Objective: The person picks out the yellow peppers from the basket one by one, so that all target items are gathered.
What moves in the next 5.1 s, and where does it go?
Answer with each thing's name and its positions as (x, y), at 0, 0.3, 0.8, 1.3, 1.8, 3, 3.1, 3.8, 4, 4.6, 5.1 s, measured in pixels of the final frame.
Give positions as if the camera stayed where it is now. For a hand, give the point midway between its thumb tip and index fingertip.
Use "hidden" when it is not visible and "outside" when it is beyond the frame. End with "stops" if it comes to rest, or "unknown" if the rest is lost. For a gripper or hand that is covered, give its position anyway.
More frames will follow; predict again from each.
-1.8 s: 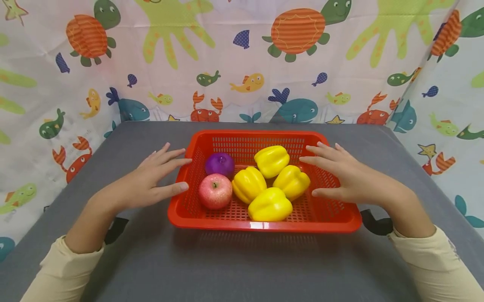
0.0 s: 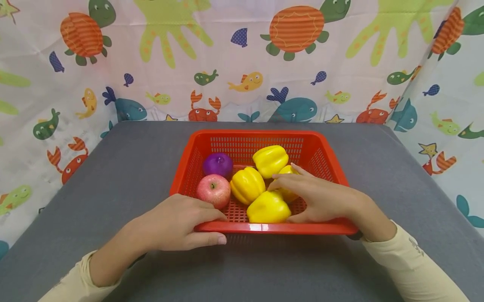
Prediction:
yellow bell pepper: (268, 208) (273, 206) (284, 199) (291, 194) (299, 191) (315, 181) (316, 181) (323, 176) (326, 174) (337, 166) (346, 159)
right hand: (278, 207) (276, 201) (283, 195) (292, 191) (303, 190) (319, 183) (320, 182) (328, 178) (331, 176) (344, 169) (353, 161)

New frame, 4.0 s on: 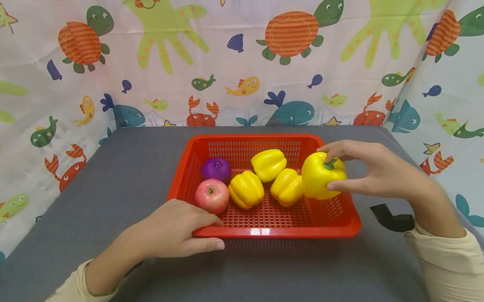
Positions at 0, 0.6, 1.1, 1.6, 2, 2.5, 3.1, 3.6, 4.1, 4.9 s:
yellow bell pepper: (324, 176) (334, 168) (343, 161) (346, 155) (351, 151) (354, 149) (356, 147) (351, 151) (348, 155) (345, 160)
left hand: (226, 237) (222, 235) (219, 233) (219, 233) (217, 237) stops
right hand: (329, 178) (341, 171) (350, 163) (353, 157) (355, 152) (357, 147) (357, 143) (350, 149) (345, 153) (341, 158)

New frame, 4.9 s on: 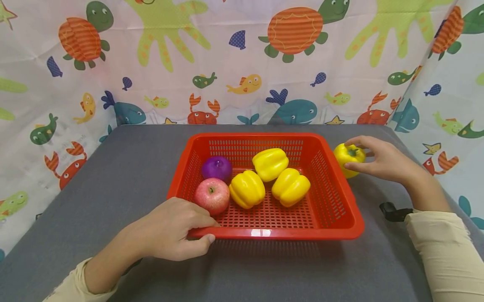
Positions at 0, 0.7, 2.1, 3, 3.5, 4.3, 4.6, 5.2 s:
yellow bell pepper: (290, 187) (290, 187) (290, 187) (288, 197) (290, 200) (288, 205) (289, 205) (292, 204)
yellow bell pepper: (271, 164) (271, 164) (271, 164) (278, 171) stops
right hand: (345, 157) (343, 159) (296, 187) (292, 200) (288, 199) (284, 207) stops

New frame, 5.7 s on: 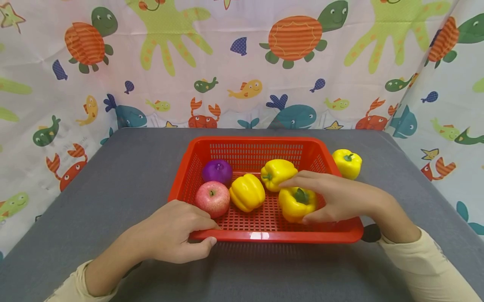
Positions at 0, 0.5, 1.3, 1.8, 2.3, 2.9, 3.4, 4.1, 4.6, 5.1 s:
yellow bell pepper: (297, 204) (302, 201) (311, 196) (316, 194) (320, 192) (327, 189) (335, 184) (345, 178) (353, 173) (362, 169)
right hand: (292, 206) (297, 203) (305, 198) (309, 197) (314, 195) (320, 190) (329, 186) (340, 180) (347, 175) (355, 170)

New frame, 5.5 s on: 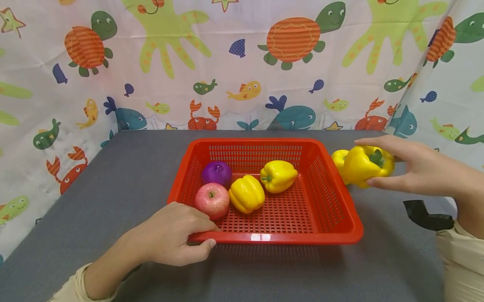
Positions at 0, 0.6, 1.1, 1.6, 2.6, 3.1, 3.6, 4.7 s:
yellow bell pepper: (368, 166) (382, 162) (387, 162) (387, 164) (378, 169) (376, 171) stops
right hand: (361, 166) (373, 161) (378, 162) (378, 163) (368, 168) stops

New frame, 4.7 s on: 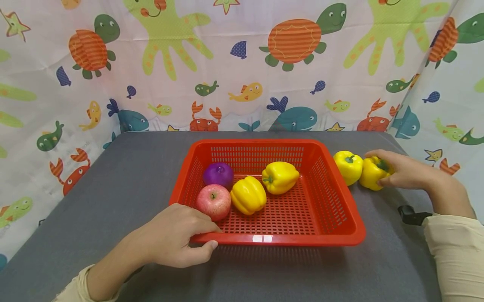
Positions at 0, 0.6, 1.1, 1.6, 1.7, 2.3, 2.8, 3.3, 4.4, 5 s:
yellow bell pepper: (281, 178) (281, 178) (281, 178) (281, 178) (281, 178) (281, 180) (279, 182) (287, 195) (290, 201) (292, 203)
right hand: (368, 170) (364, 159) (335, 164) (310, 176) (304, 179) (290, 189) (289, 190) (290, 196) (287, 203) (287, 205)

